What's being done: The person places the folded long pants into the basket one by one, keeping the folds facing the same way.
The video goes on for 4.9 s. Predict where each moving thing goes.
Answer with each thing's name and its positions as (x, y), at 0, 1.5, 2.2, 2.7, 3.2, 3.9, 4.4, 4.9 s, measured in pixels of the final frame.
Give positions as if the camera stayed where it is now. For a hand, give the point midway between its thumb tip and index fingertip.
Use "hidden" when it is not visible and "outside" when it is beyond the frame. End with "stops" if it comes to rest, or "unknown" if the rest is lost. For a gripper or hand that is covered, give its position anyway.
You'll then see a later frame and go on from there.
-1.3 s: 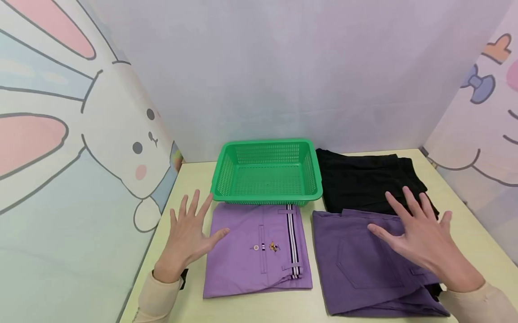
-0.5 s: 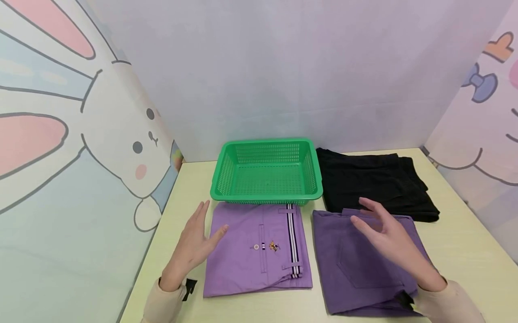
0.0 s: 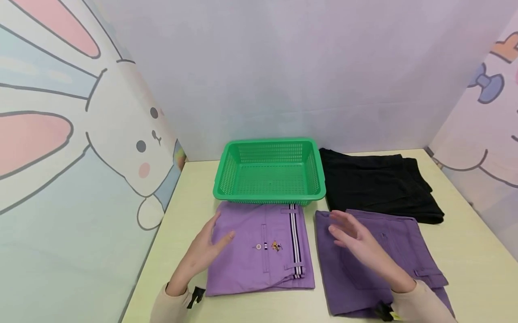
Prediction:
right hand: (334, 221) (301, 240) (294, 243) (290, 239) (290, 238) (289, 237) (292, 235) (298, 233)

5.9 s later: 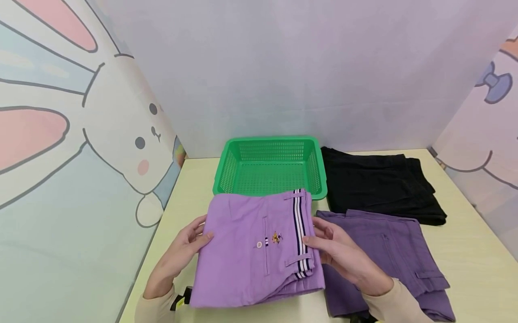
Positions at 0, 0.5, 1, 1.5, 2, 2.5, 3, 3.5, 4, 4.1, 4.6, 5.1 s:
light purple folded pants with striped waistband: (257, 248) (258, 245) (259, 240) (261, 234) (263, 226) (264, 220) (265, 214) (265, 208) (266, 202) (266, 200) (266, 195) (267, 187)
left hand: (211, 226) (210, 223) (209, 219) (210, 213) (213, 206) (215, 201) (217, 195) (216, 191) (217, 186) (217, 184) (219, 179) (220, 172)
right hand: (306, 228) (307, 226) (308, 221) (308, 215) (309, 209) (309, 206) (310, 200) (310, 195) (310, 191) (310, 189) (310, 184) (310, 179)

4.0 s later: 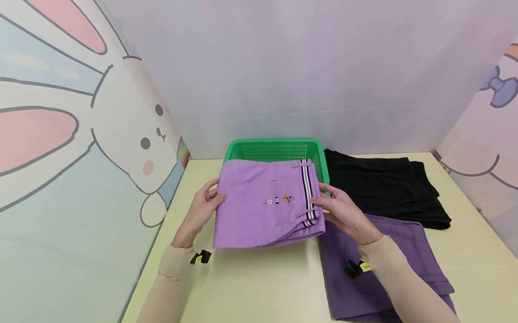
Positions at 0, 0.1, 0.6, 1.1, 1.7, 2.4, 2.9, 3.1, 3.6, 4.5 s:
light purple folded pants with striped waistband: (269, 203) (269, 201) (269, 196) (270, 189) (272, 183) (274, 176) (273, 172) (273, 172) (274, 168) (275, 163)
left hand: (220, 186) (221, 185) (223, 180) (224, 173) (228, 169) (231, 162) (232, 158) (233, 157) (233, 152) (238, 153)
right hand: (312, 192) (313, 190) (313, 185) (313, 181) (314, 178) (314, 172) (315, 166) (315, 166) (314, 160) (315, 156)

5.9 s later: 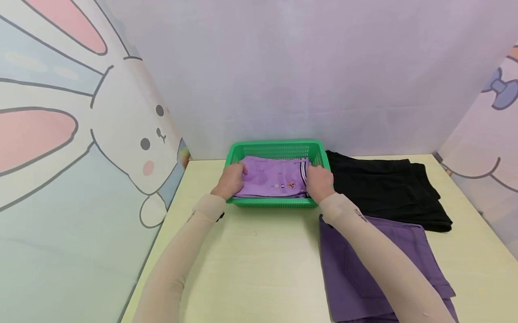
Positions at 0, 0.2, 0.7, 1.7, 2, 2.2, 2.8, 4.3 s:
left hand: (242, 178) (241, 181) (244, 182) (272, 181) (285, 200) (289, 208) (307, 233) (332, 254)
right hand: (313, 179) (313, 182) (313, 183) (320, 173) (327, 182) (332, 190) (331, 226) (396, 249)

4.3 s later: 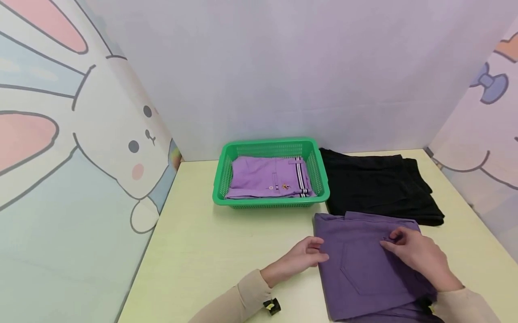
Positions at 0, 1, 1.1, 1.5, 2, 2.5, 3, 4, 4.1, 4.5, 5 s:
dark purple folded pants: (378, 266) (379, 265) (379, 263) (379, 265) (380, 264) (381, 262) (384, 259) (376, 248) (374, 247) (356, 236) (328, 221)
left hand: (329, 253) (329, 256) (330, 257) (329, 259) (332, 262) (332, 262) (331, 256) (313, 235) (310, 232) (296, 221) (274, 203)
right hand: (391, 245) (423, 248) unknown

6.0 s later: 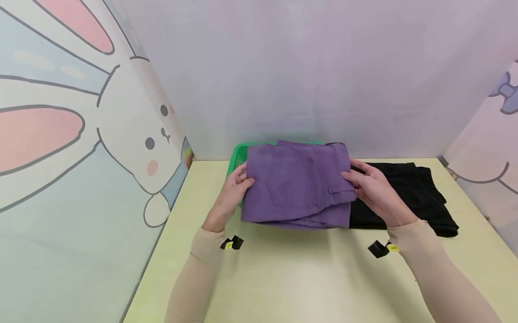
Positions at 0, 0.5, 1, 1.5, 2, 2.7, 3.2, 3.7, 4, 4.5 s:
dark purple folded pants: (298, 184) (287, 174) (285, 174) (282, 176) stops
left hand: (253, 171) (247, 162) (244, 164) (244, 165) (245, 164) (244, 167) (248, 170) (265, 194) stops
right hand: (347, 165) (333, 158) (325, 157) (320, 159) (317, 163) (314, 170) (316, 182) (302, 200) (305, 205) (300, 203)

